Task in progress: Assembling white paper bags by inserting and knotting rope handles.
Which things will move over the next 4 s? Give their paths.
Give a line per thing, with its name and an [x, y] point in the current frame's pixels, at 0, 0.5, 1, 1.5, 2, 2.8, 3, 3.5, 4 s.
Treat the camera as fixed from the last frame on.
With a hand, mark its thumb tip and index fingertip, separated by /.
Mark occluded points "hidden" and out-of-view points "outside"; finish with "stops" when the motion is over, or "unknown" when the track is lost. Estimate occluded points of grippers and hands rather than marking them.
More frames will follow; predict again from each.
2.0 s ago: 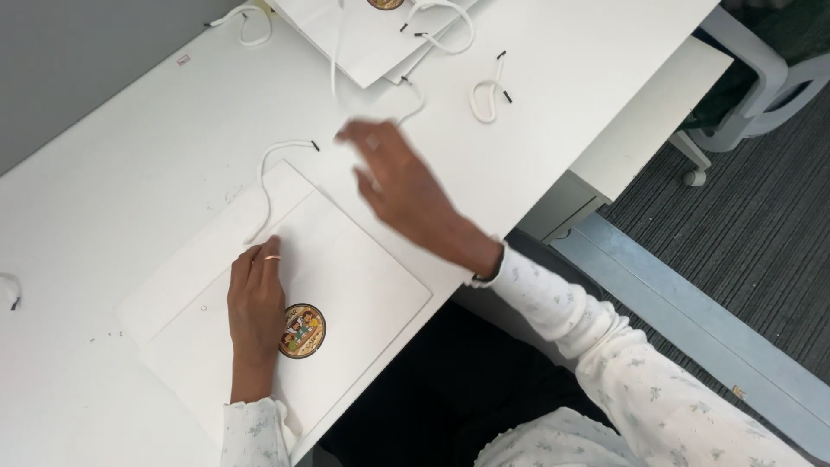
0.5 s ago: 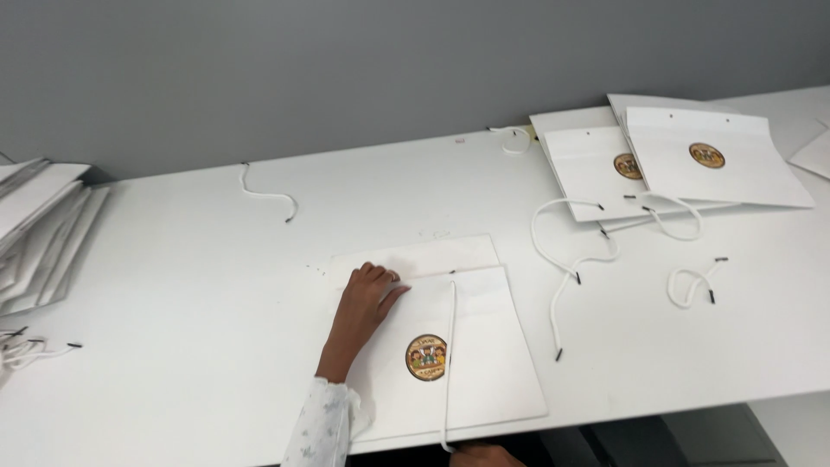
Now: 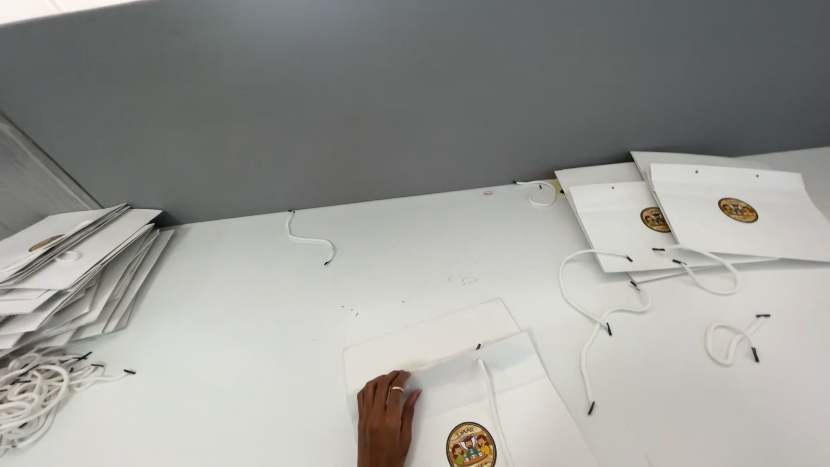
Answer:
white paper bag with round logo: [467, 402] [483, 381] [492, 398] [481, 397] [480, 412] [519, 419] [527, 423] [536, 429] [525, 434]
white rope handle with black tips: hidden [536, 391] [542, 417] [533, 419] [528, 437] [551, 430] [559, 438] [568, 444] outside
left hand: [415, 394]/[406, 377] [460, 404]/[449, 409] [451, 411]/[443, 404] [443, 403]/[435, 402] [441, 408]/[437, 408] [451, 401]/[455, 395] [449, 403]/[455, 396] [451, 404]/[455, 399] [454, 404]/[447, 400]

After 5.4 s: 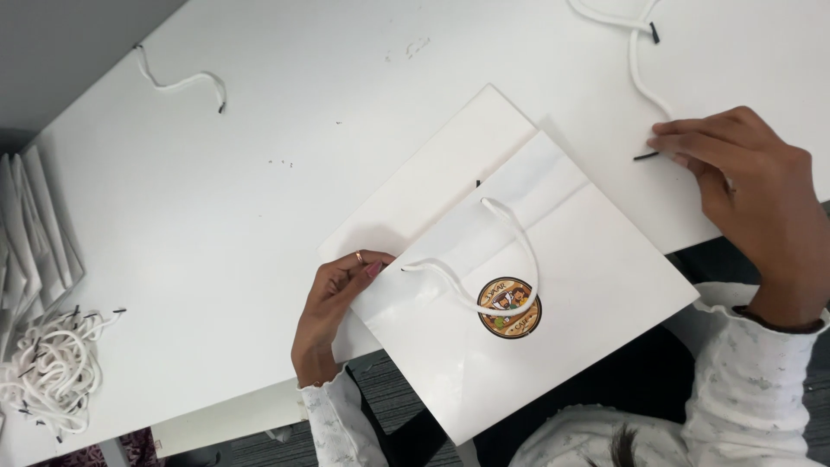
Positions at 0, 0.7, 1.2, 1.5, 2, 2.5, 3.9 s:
white paper bag with round logo: [508, 259] [491, 264] [486, 268] [487, 264] [488, 267] [455, 289] [399, 253]
white rope handle with black tips: [508, 311] [507, 309] [511, 311] [513, 312] [508, 310] [474, 312] hidden
white rope handle with black tips: [638, 58] [633, 58] [621, 72] [612, 76] [617, 71] [593, 82] [500, 200]
left hand: [377, 266]/[393, 263] [386, 268]/[397, 262] [389, 279]/[397, 276] [389, 280]/[397, 275] [384, 264]/[390, 269] [456, 247]/[415, 219] [465, 275]/[461, 271]
right hand: [680, 154]/[660, 141] [563, 199]/[563, 185] [556, 207]/[559, 197] [553, 206]/[557, 196] [552, 204]/[555, 192] [519, 222]/[526, 214] [448, 258]/[446, 248]

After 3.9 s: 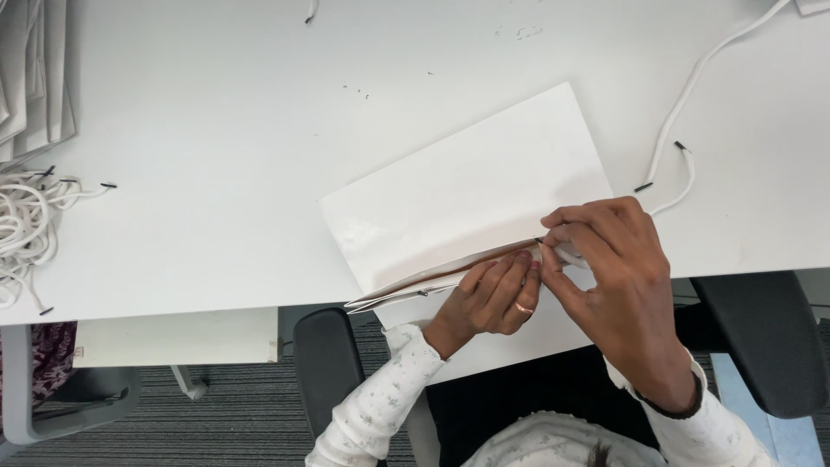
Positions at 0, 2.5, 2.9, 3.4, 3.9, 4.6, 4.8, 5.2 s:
white paper bag with round logo: [473, 233] [485, 265] [480, 240] [487, 236] [494, 249] [504, 241] [505, 246] [522, 259]
white rope handle with black tips: [668, 205] [675, 216] [471, 248] [502, 244] [536, 239] [566, 228] [549, 227] [518, 226]
left hand: [535, 274]/[532, 269] [555, 295]/[541, 296] [574, 316]/[562, 289] [580, 318]/[570, 290] [572, 326]/[572, 300] [561, 302]/[550, 295] [559, 295]/[555, 289] [538, 287]/[551, 270]
right hand: [546, 250]/[552, 240] [697, 214]/[693, 207] [473, 268]/[445, 277] [448, 283]/[431, 279] [466, 304]/[421, 303] [454, 295]/[461, 288] [526, 273]/[520, 263] [716, 304]/[718, 299]

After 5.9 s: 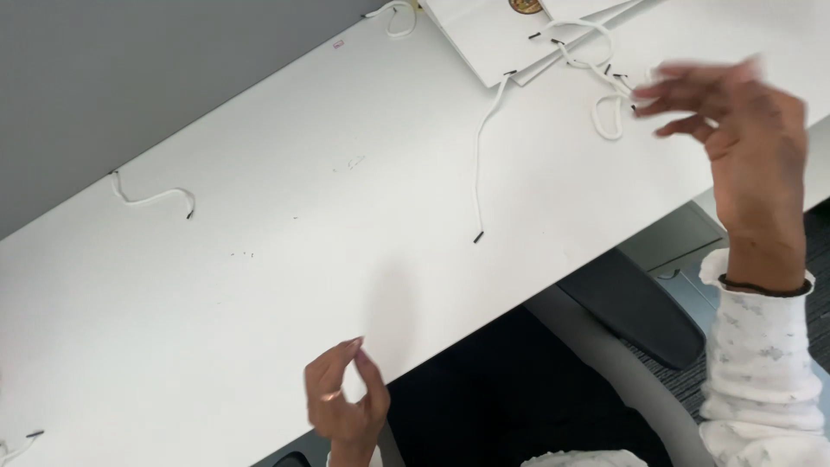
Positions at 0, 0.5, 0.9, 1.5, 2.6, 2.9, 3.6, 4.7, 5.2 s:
white paper bag with round logo: hidden outside outside outside [364, 279] [302, 286] [312, 299] [309, 312] [338, 307]
white rope handle with black tips: [607, 45] [607, 45] [545, 19] [480, 74] [476, 249] [476, 249] [450, 282] [412, 264] [447, 259]
left hand: [358, 345]/[350, 342] [395, 314]/[394, 307] [398, 322]/[396, 308] [395, 318]/[389, 302] [292, 319]/[255, 301] [261, 316]/[218, 307] [310, 300]/[231, 274] [274, 299]/[265, 291] [296, 285]/[290, 287]
right hand: [744, 74]/[685, 81] [564, 39]/[574, 22] [544, 17]/outside outside [452, 239]/[453, 213] [481, 304]/[466, 265] [446, 259]/[444, 255] [355, 190]/[359, 180] [387, 219]/[390, 212]

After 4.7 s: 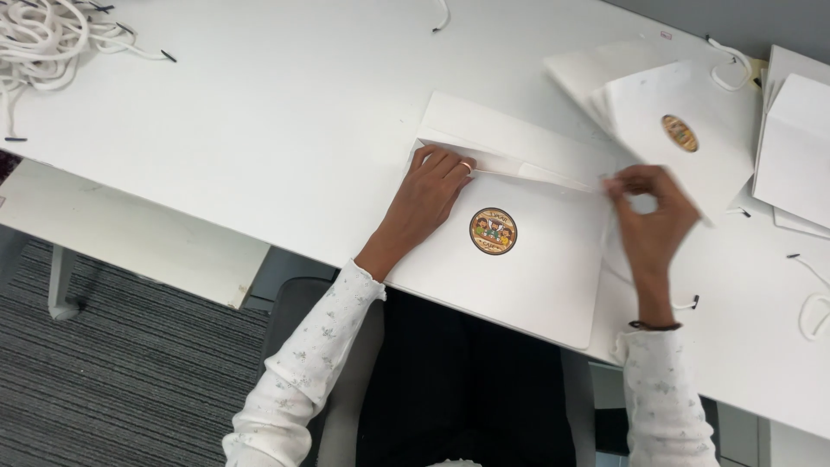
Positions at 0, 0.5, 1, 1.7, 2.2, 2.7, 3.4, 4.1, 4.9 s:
white paper bag with round logo: [499, 221] [520, 243] [524, 269] [529, 267] [532, 272] [533, 279] [536, 285] [534, 297] [539, 328]
white rope handle with black tips: [625, 279] [693, 313] [668, 322] [681, 301] [701, 278] [631, 302] [740, 322] [688, 293] [636, 300]
left hand: [468, 181]/[469, 168] [496, 190]/[488, 186] [511, 210]/[503, 204] [518, 230]/[504, 229] [516, 226]/[502, 231] [515, 224]/[503, 228] [517, 218]/[505, 219] [514, 222]/[509, 217] [513, 256]/[503, 253]
right hand: [609, 179]/[623, 175] [612, 225]/[619, 223] [582, 260]/[591, 259] [582, 259]/[599, 247] [593, 271]/[602, 268] [661, 293]/[673, 290] [762, 326]/[770, 311] [602, 289]/[603, 279] [510, 278]/[515, 273]

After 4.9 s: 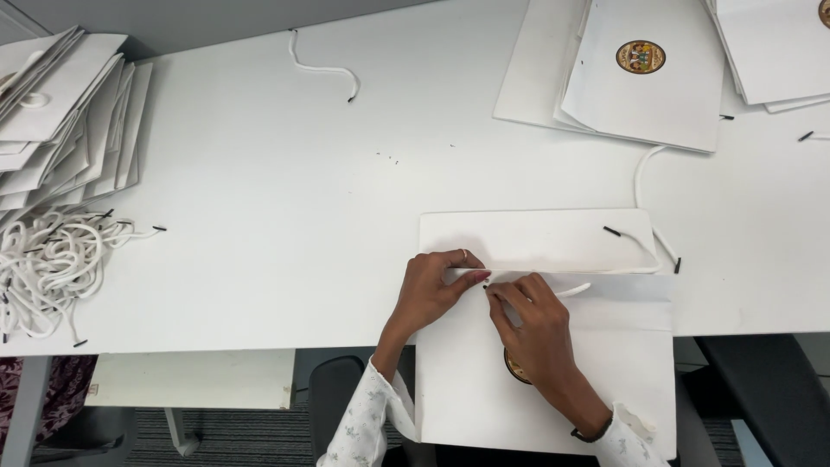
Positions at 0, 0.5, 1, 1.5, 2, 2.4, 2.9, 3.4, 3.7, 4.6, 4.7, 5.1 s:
white paper bag with round logo: [545, 331] [548, 323] [555, 316] [560, 319] [556, 317] [549, 314] [542, 310] [545, 310] [564, 317] [556, 305] [557, 309] [558, 315]
white rope handle with black tips: [581, 288] [583, 275] [615, 255] [628, 250] [627, 255] [608, 258] [572, 258] [540, 356] [601, 299] [604, 334] [603, 337] [599, 346]
white rope handle with black tips: [638, 188] [638, 188] [638, 188] [638, 188] [638, 188] [638, 188] [638, 188] [638, 188] [632, 183] [662, 212] [661, 213] [666, 197]
left hand: [487, 275]/[480, 274] [490, 269]/[486, 266] [480, 263]/[478, 263] [483, 268]/[480, 268] [482, 271]/[480, 277] [479, 270]/[479, 268] [482, 266]/[479, 261] [484, 259]/[480, 252] [526, 290]/[516, 251] [558, 325]/[571, 297] [556, 329]/[571, 307] [554, 330]/[568, 298]
right hand: [491, 298]/[492, 292] [492, 281]/[495, 273] [491, 283]/[491, 262] [502, 271]/[500, 265] [498, 281]/[503, 282] [653, 185]/[642, 188] [539, 290]/[544, 278] [529, 402]/[516, 376] [703, 240]/[704, 224] [645, 279]/[650, 264] [640, 284]/[642, 270] [614, 296]/[606, 279]

